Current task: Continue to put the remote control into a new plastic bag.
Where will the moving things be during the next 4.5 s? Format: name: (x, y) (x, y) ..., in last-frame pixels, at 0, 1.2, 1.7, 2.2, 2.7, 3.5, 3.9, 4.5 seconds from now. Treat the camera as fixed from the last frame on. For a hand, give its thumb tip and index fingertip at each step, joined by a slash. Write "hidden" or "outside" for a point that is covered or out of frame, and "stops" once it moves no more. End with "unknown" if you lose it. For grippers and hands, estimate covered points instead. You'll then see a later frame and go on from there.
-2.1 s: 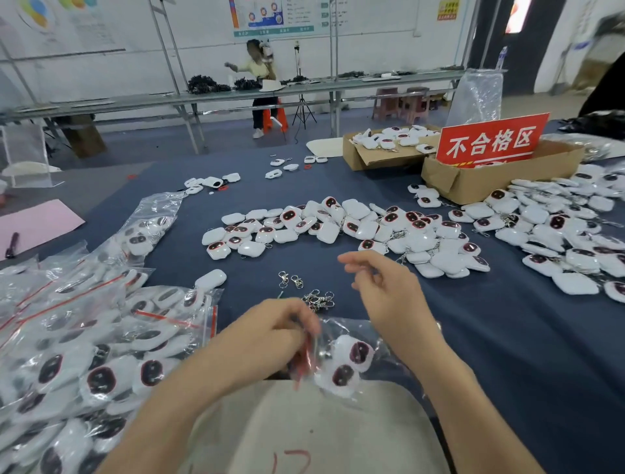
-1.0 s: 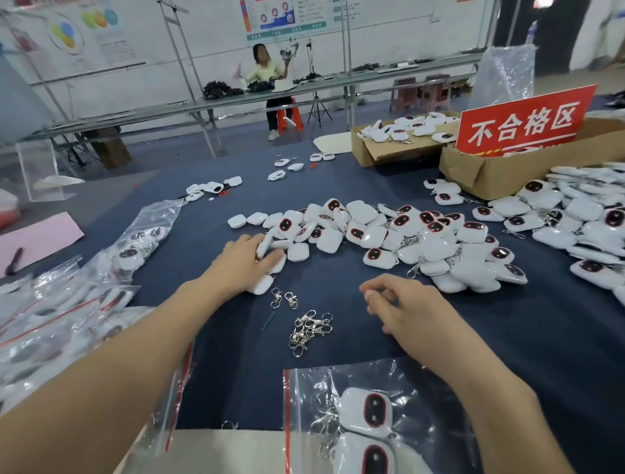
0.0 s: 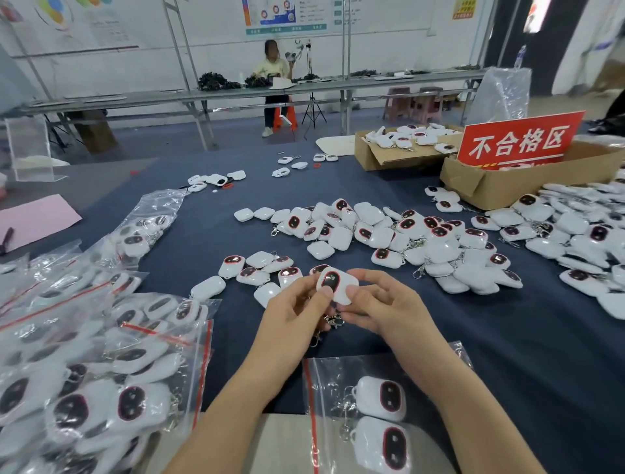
white remote fob: (337, 284) (189, 228) stops
white remote fob: (268, 294) (282, 287) (271, 288) (340, 296) (339, 297) (343, 301) (342, 302) (338, 299)
left hand: (328, 286)/(338, 277) (291, 292)/(282, 258) (275, 282)/(275, 264) (335, 310)/(351, 308) (329, 289)/(342, 284) (336, 294)/(347, 284) (336, 295)/(347, 284) (343, 304)/(346, 280)
right hand: (349, 287)/(344, 274) (361, 289)/(348, 281) (360, 289)/(346, 283) (349, 288)/(338, 285) (346, 292)/(341, 281) (349, 294)/(345, 285) (349, 293)/(345, 287) (343, 303)/(340, 286)

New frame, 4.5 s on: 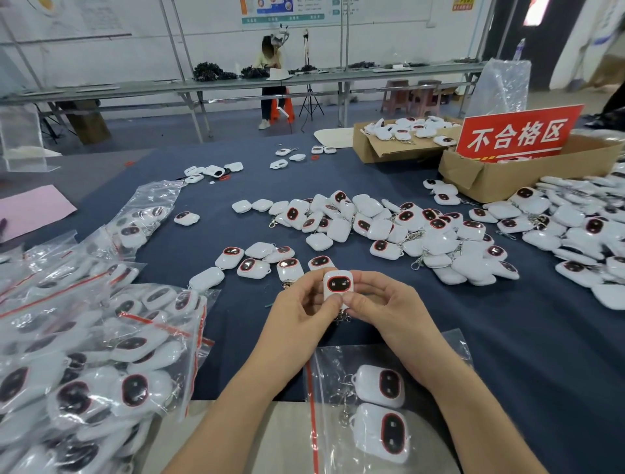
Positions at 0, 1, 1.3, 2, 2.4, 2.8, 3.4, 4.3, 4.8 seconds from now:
left hand: (342, 294)/(345, 271) (347, 290)/(349, 284) (347, 289)/(348, 278) (335, 289)/(347, 274) (319, 273)/(320, 254) (323, 267)/(330, 266) (342, 286)/(346, 269) (342, 286)/(343, 281) (310, 286)/(320, 282)
right hand: (342, 293)/(339, 277) (354, 286)/(349, 277) (351, 287)/(350, 281) (352, 289)/(350, 276) (346, 287)/(339, 282) (349, 284)/(335, 270) (354, 281)/(344, 271) (352, 288)/(348, 285) (344, 287)/(341, 273)

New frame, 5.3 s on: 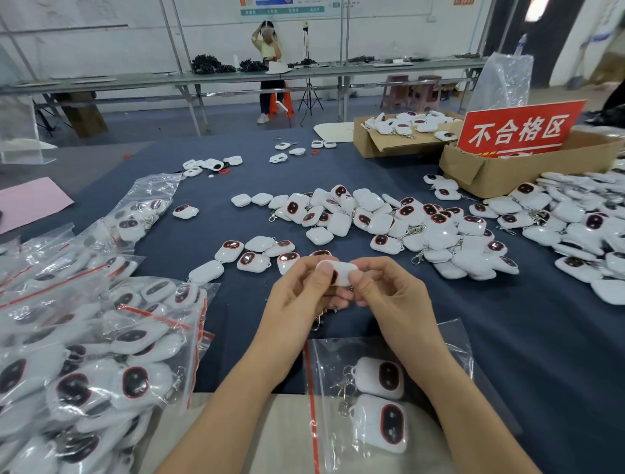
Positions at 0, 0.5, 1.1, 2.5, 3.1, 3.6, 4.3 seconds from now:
clear zip bag with red seal: (386, 393) (386, 393) (386, 393) (407, 384) (382, 385) (387, 390) (387, 390)
white remote fob: (338, 274) (344, 291) (344, 297) (354, 362) (385, 369) (377, 368) (377, 368)
white remote fob: (288, 262) (288, 262) (288, 262) (288, 262) (288, 262) (288, 262) (299, 253)
left hand: (322, 262)/(339, 266) (326, 267)/(345, 274) (333, 265)/(353, 279) (351, 362)/(370, 365) (343, 374)/(353, 367) (277, 323)/(293, 316) (310, 256)/(294, 246)
right hand: (349, 271)/(347, 267) (363, 267)/(343, 269) (359, 265)/(340, 268) (368, 325)/(341, 316) (399, 288)/(385, 277) (403, 281)/(390, 270) (392, 289)/(376, 279)

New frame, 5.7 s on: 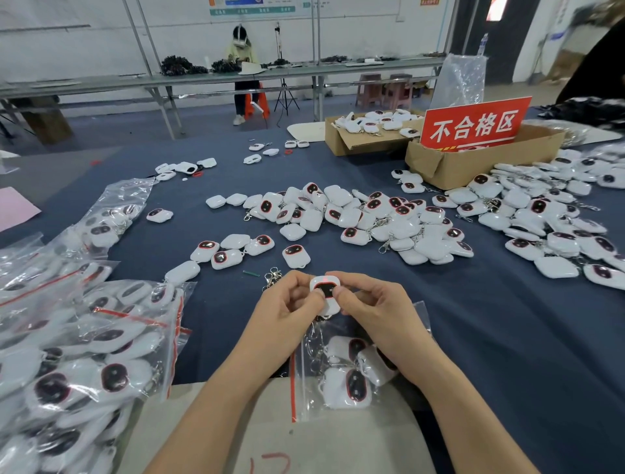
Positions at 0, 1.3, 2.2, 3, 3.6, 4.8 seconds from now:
white remote fob: (325, 294) (325, 290) (327, 282) (323, 288) stops
left hand: (323, 290)/(331, 290) (331, 300)/(333, 280) (319, 288)/(327, 272) (321, 294)/(323, 274) (309, 281)/(311, 268) (318, 294)/(323, 260)
right hand: (333, 288)/(323, 275) (334, 289)/(323, 275) (335, 282)/(331, 272) (334, 292)/(330, 272) (332, 291)/(327, 268) (329, 292)/(332, 286)

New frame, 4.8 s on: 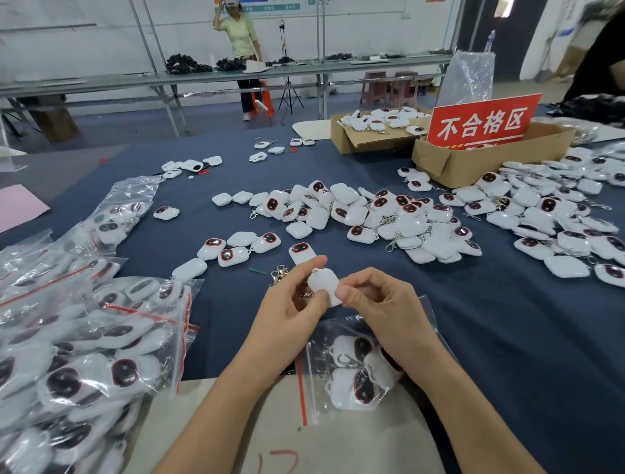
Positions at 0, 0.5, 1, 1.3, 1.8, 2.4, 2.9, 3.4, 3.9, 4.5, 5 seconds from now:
clear zip bag with red seal: (359, 366) (359, 366) (359, 366) (362, 365) (374, 360) (370, 363) (361, 369) stops
white remote fob: (325, 286) (329, 286) (288, 281) (264, 360) (328, 345) (343, 350) (353, 329) stops
white remote fob: (302, 253) (302, 253) (302, 253) (302, 253) (302, 253) (302, 253) (302, 253) (315, 251) (289, 262) (219, 245) (215, 247)
left hand: (325, 292)/(330, 258) (328, 287)/(336, 264) (287, 291)/(290, 273) (246, 371)/(264, 367) (308, 353)/(323, 333) (293, 360)/(318, 304) (278, 278)/(284, 270) (319, 255)/(313, 242) (283, 256)/(284, 243) (204, 243)/(191, 223) (390, 240)/(384, 213)
right hand: (336, 290)/(340, 284) (339, 293)/(343, 280) (370, 268)/(358, 256) (352, 297)/(333, 292) (355, 303)/(333, 299) (329, 315)/(317, 311) (398, 246)/(388, 235) (387, 257)/(377, 249) (386, 260)/(375, 252) (386, 261)/(373, 252) (415, 251)/(390, 248)

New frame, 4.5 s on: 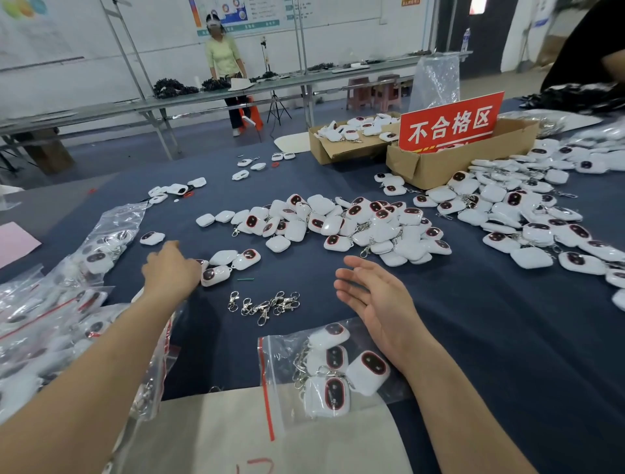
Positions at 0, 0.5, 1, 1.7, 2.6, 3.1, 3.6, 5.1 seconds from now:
white remote fob: (338, 242) (338, 246) (337, 250) (333, 281) (324, 280) (326, 281) (324, 279) (331, 276)
left hand: (185, 265)/(172, 247) (362, 247)/(356, 221) (339, 253)/(337, 249) (324, 286)/(330, 268) (318, 276)/(324, 277) (320, 277)/(328, 278) (325, 288)/(328, 271) (332, 279)/(327, 268)
right hand: (355, 268)/(342, 261) (382, 256)/(362, 255) (378, 262)/(363, 257) (335, 277)/(329, 258) (328, 279)/(322, 264) (332, 280)/(324, 267) (330, 277)/(324, 265) (340, 273)/(330, 266)

